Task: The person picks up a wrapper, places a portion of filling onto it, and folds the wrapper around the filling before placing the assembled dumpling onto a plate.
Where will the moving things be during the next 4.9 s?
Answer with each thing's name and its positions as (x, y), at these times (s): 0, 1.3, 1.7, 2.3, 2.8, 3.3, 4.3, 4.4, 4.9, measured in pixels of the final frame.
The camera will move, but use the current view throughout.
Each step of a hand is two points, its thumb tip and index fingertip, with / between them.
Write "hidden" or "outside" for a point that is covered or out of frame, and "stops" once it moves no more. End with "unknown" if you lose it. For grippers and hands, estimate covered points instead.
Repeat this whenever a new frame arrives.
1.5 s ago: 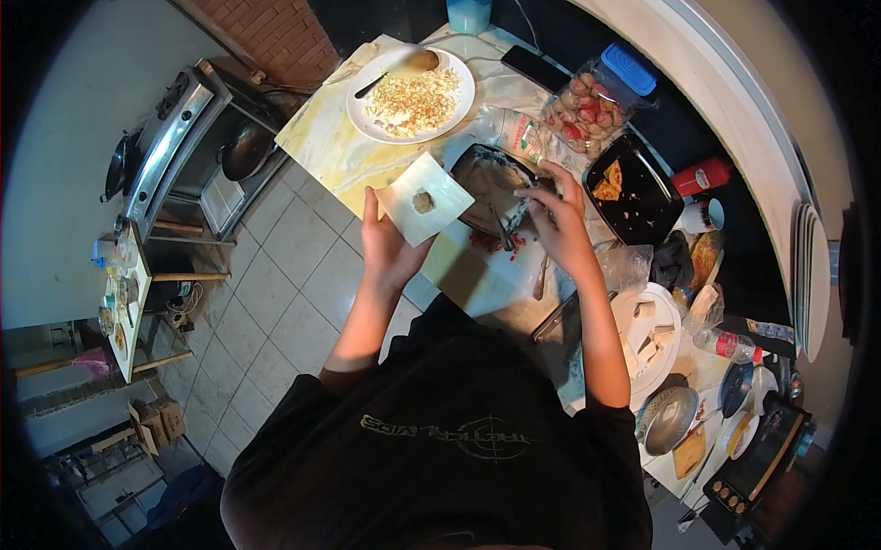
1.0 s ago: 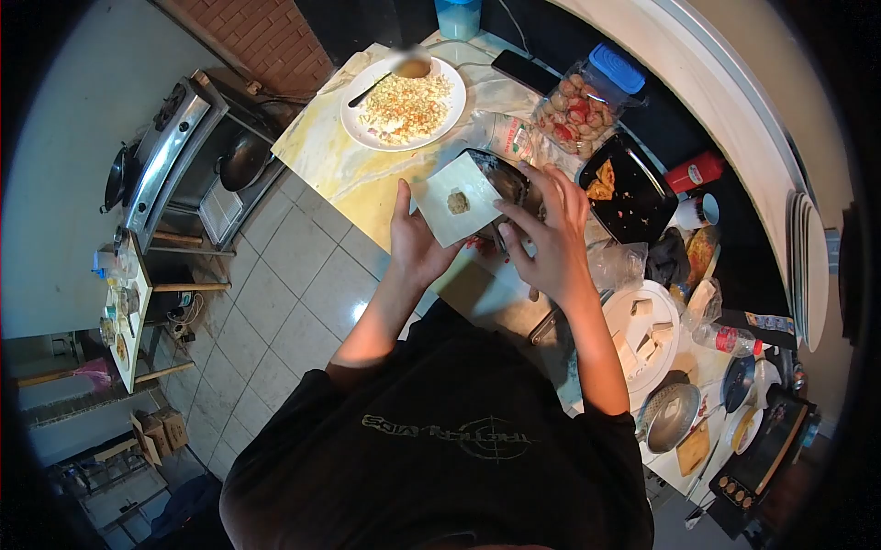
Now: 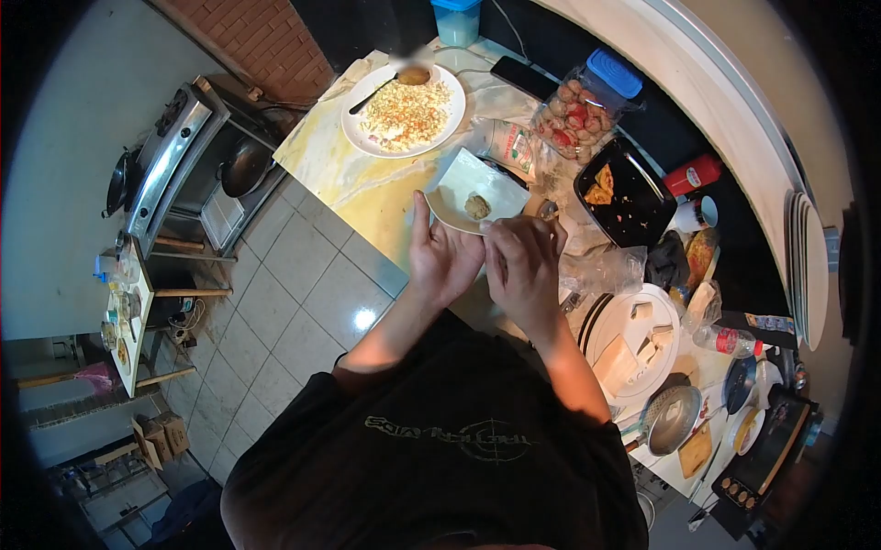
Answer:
pale square dumpling wrapper with filling: (476, 197) (489, 232) (488, 239) (488, 241) (488, 240) (486, 242) (482, 249) stops
left hand: (415, 195)/(475, 175) (475, 235)/(478, 212) (473, 231)/(483, 223) (473, 237)/(481, 231) (455, 226)/(477, 228) (466, 232)/(475, 228) (473, 243)/(472, 235) stops
right hand: (488, 248)/(486, 223) (521, 230)/(558, 196) (525, 233)/(558, 202) (529, 231)/(558, 199) (528, 230)/(562, 199) (516, 237)/(552, 200) stops

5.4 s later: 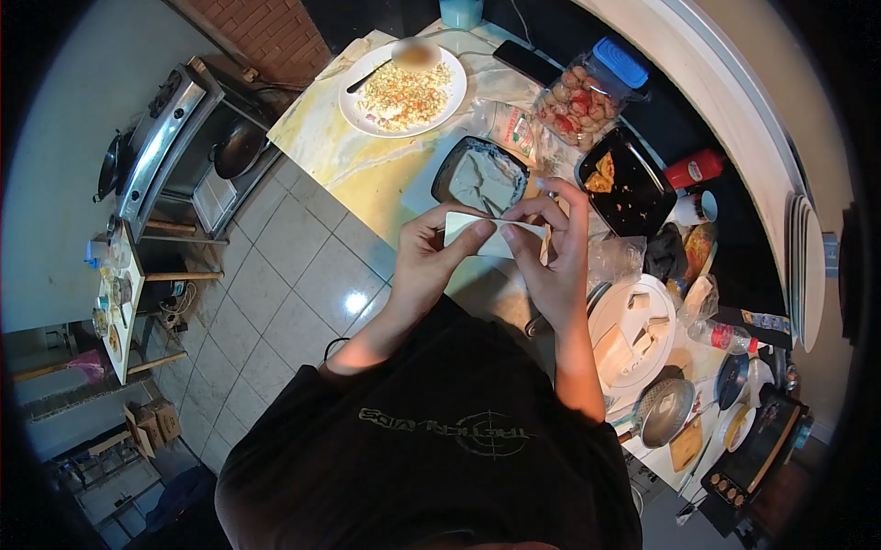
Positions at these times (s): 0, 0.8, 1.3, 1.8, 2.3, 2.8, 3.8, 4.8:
pale square dumpling wrapper with filling: (493, 236) (492, 239) (491, 250) (473, 243) (453, 234) (411, 200) (445, 168) (443, 185)
left hand: (487, 229)/(488, 220) (490, 238)/(496, 225) (496, 271)/(506, 256) (479, 263)/(497, 247) (458, 255)/(478, 236) (415, 210)/(427, 183) (449, 168)/(465, 162) (443, 185)/(472, 189)
right hand: (510, 228)/(544, 182) (509, 230)/(541, 186) (495, 245)/(510, 197) (527, 257)/(519, 236) (527, 239)/(526, 209) (495, 198)/(504, 197) (582, 172)/(507, 169) (515, 215)/(494, 185)

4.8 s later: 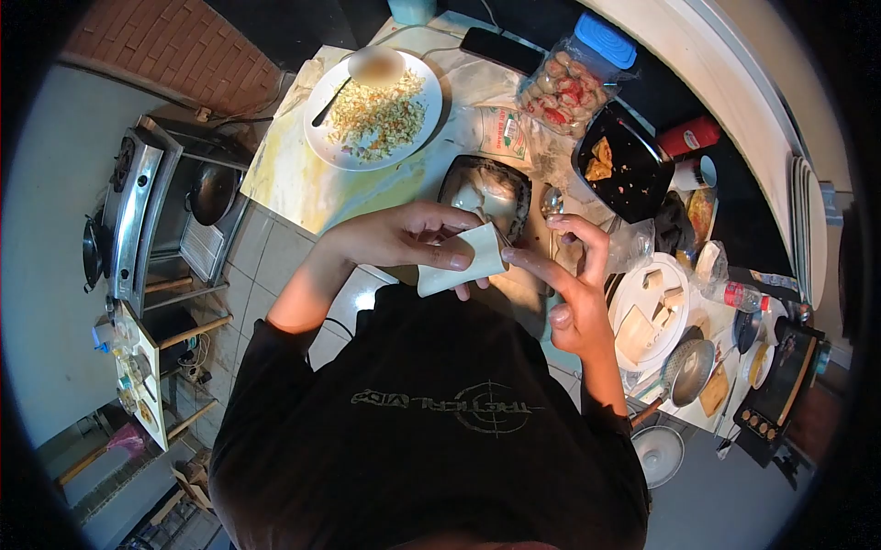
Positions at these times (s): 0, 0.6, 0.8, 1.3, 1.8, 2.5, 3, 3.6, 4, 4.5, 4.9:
pale square dumpling wrapper with filling: (464, 261) (459, 268) (461, 271) (463, 273) (466, 270) (456, 249) (454, 243) (469, 231) (474, 227) (476, 232) (472, 243)
left hand: (467, 267)/(494, 255) (460, 280)/(501, 251) (462, 281)/(502, 253) (468, 282)/(502, 259) (470, 276)/(500, 251) (466, 258)/(469, 225) (465, 253)/(465, 220) (474, 241)/(478, 206) (474, 241)/(483, 207) (474, 244)/(485, 210) (476, 252)/(486, 219)
right hand: (555, 308)/(520, 255) (512, 336)/(511, 271) (512, 334)/(512, 269) (512, 327)/(512, 268) (545, 318)/(518, 276) (530, 229)/(529, 220) (508, 222)/(523, 230) (606, 215)/(533, 217) (596, 215)/(520, 222) (584, 211)/(510, 225) (586, 227)/(531, 206)

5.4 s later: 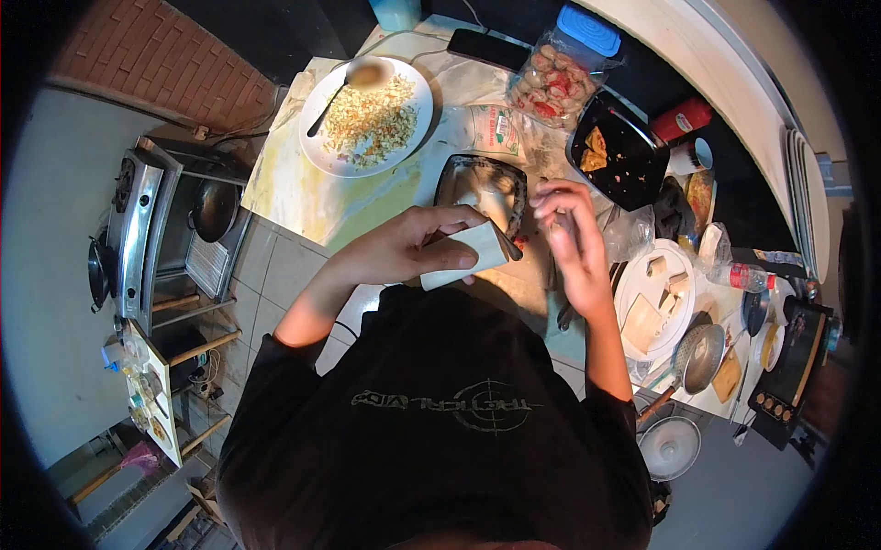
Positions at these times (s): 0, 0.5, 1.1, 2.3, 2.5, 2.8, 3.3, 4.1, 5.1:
pale square dumpling wrapper with filling: (468, 254) (482, 237) (482, 237) (481, 236) (477, 236) (478, 237) (481, 246) (481, 244) (486, 226)
left hand: (474, 265)/(490, 233) (491, 241)/(497, 219) (489, 228)/(491, 217) (489, 228)/(490, 218) (489, 227)/(492, 217) (489, 227)/(490, 220) (493, 241)/(496, 231) (489, 242)/(486, 231) (478, 240)/(478, 215)
right hand: (556, 234)/(534, 218) (511, 244)/(547, 196) (517, 237)/(553, 193) (523, 235)/(550, 184) (552, 236)/(528, 217) (556, 239)/(525, 230) (555, 227)/(518, 218) (504, 230)/(532, 182) (514, 229)/(548, 185)

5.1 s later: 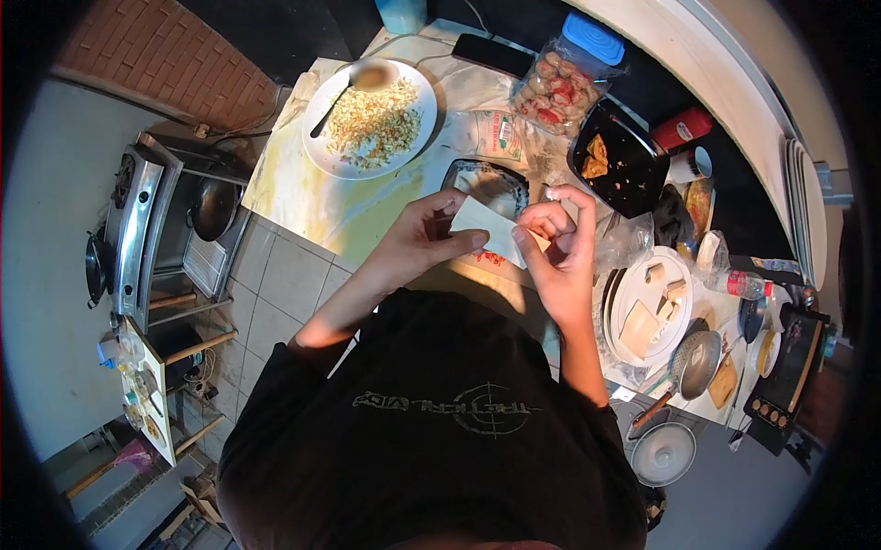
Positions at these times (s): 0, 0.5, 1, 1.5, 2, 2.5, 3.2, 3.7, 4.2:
pale square dumpling wrapper with filling: (491, 231) (504, 230) (489, 218) (476, 239) (482, 257) (470, 272) (449, 240) (475, 247) (481, 255)
left hand: (483, 244)/(483, 220) (498, 243)/(504, 229) (483, 217)/(491, 207) (480, 222)/(494, 204) (489, 250)/(513, 225) (475, 264)/(492, 246) (446, 224)/(446, 213) (485, 237)/(498, 214) (490, 249)/(513, 222)
right hand: (519, 234)/(554, 191) (525, 241)/(559, 201) (506, 223)/(532, 180) (564, 205)/(524, 196) (560, 237)/(521, 224) (565, 225)/(529, 227) (521, 203)/(525, 215) (604, 184)/(530, 206) (604, 205)/(517, 224)

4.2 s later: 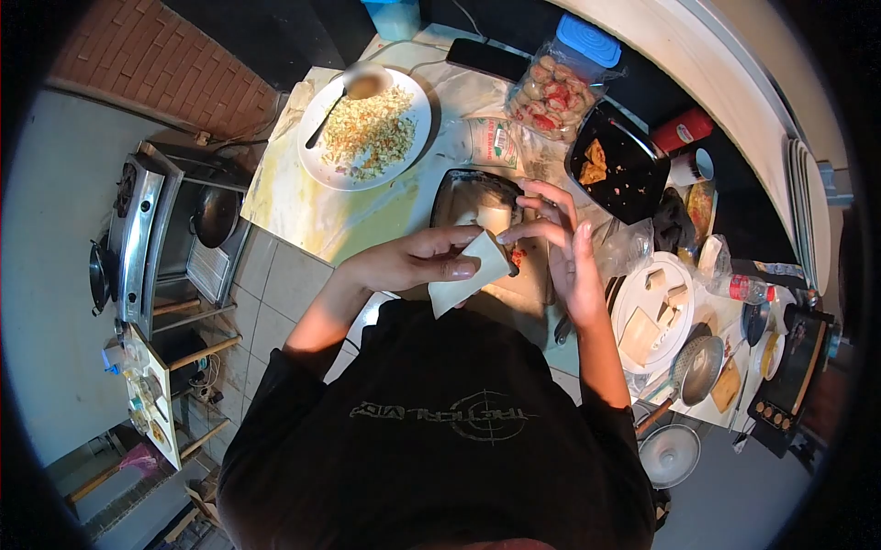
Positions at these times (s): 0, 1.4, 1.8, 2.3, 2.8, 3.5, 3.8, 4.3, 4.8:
pale square dumpling wrapper with filling: (469, 272) (444, 258) (444, 256) (457, 252) (463, 246) (467, 251) (472, 251) (474, 255) (462, 274)
left hand: (478, 267)/(503, 237) (451, 257)/(451, 225) (453, 255)/(452, 221) (467, 245)/(460, 220) (475, 238)/(470, 211) (478, 258)/(480, 227) (484, 262)/(481, 227) (490, 263)/(487, 225) (476, 281)/(495, 258)
right hand: (594, 222)/(506, 240) (508, 233)/(515, 232) (497, 236)/(513, 234) (588, 195)/(525, 214) (554, 203)/(526, 210) (586, 207)/(509, 221) (569, 210)/(504, 218) (558, 202)/(493, 231) (578, 236)/(502, 242)

